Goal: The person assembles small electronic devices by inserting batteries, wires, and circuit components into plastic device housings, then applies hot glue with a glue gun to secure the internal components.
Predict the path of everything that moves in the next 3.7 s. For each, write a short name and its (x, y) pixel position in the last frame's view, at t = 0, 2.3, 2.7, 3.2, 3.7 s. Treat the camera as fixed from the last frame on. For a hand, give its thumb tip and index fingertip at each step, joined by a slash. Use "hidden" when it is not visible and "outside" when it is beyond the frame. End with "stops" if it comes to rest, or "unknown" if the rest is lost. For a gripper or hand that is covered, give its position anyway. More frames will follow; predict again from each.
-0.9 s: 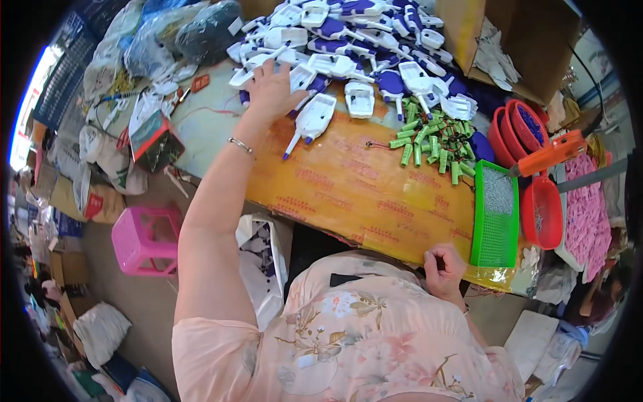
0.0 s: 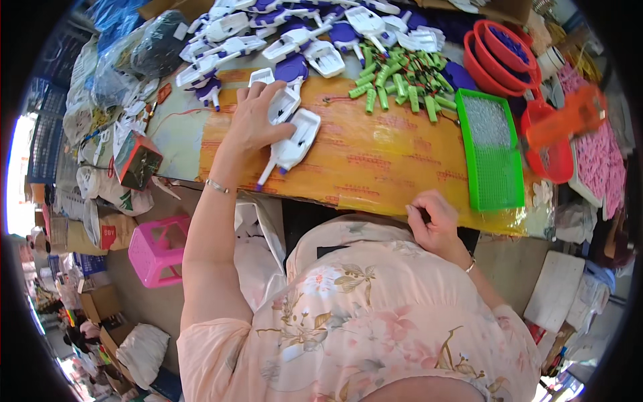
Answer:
white plastic housing with purple tip: (295, 140) (387, 183) (394, 191) (397, 199) (397, 199)
white plastic housing with purple tip: (283, 105) (398, 156) stops
white plastic housing with purple tip: (261, 78) (317, 121) stops
purple-faced plastic housing with white stem: (291, 68) (316, 82) stops
left hand: (287, 128)/(282, 86) (403, 205)/(406, 196) (396, 204)/(396, 197) (393, 174)/(396, 155) (392, 171)/(396, 158)
right hand: (411, 205)/(417, 206) (418, 213)/(419, 191) (420, 199)/(417, 190) (424, 167)/(422, 159) (424, 168)/(420, 160)

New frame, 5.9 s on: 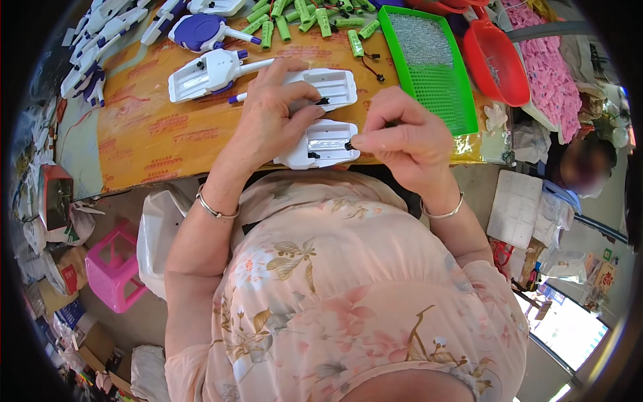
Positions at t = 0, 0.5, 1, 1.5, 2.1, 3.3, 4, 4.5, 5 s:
right hand: (358, 150)/(356, 143) (360, 149)/(354, 148) (348, 98)/(342, 94) (345, 97)/(337, 95) (348, 103)/(343, 100) (348, 102)/(343, 100) (347, 102)/(341, 100) (346, 93)/(338, 92) (348, 97)/(340, 93)

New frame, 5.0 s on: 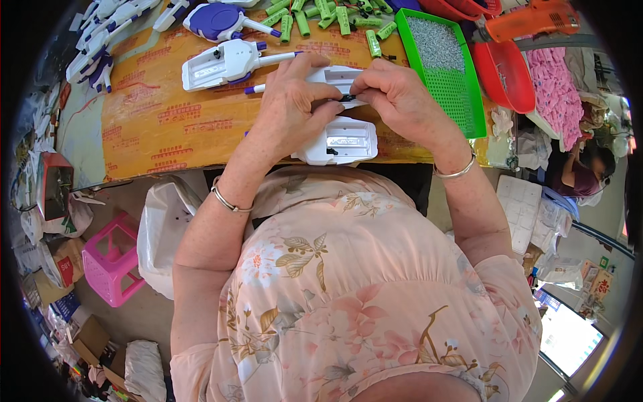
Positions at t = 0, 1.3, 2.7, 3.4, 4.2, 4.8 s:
right hand: (363, 95)/(356, 91) (357, 96)/(353, 94) (356, 95)/(352, 92) stops

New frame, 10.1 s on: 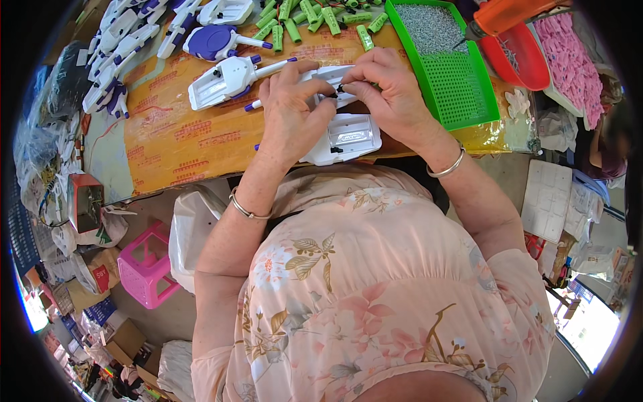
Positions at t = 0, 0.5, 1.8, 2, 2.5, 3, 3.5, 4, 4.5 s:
right hand: (348, 89)/(347, 85) (346, 95)/(346, 90) (346, 98)/(348, 94) (348, 97)/(349, 94) stops

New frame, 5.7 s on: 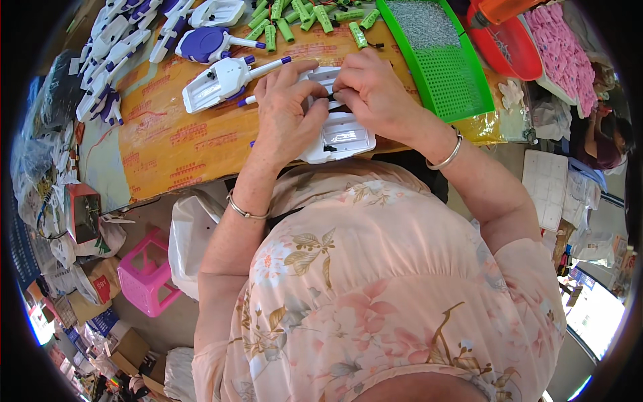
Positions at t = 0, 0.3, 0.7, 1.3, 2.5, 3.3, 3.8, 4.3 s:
white plastic housing with purple tip: (318, 84) (320, 87) (322, 89) (313, 99) (321, 95) (320, 95) (315, 95) (312, 94)
left hand: (321, 104)/(322, 97) (317, 107)/(319, 90) (317, 111)/(321, 93) (300, 121)/(310, 107) (315, 111)/(320, 105) (312, 113)/(320, 103) (309, 113)/(317, 103) (313, 116)/(315, 106)
right hand: (341, 94)/(342, 91) (345, 91)/(344, 90) (368, 78)/(366, 73) (362, 94)/(361, 87) (375, 87)/(365, 89) (373, 91)/(365, 94) (349, 108)/(346, 101) (335, 109)/(339, 101)

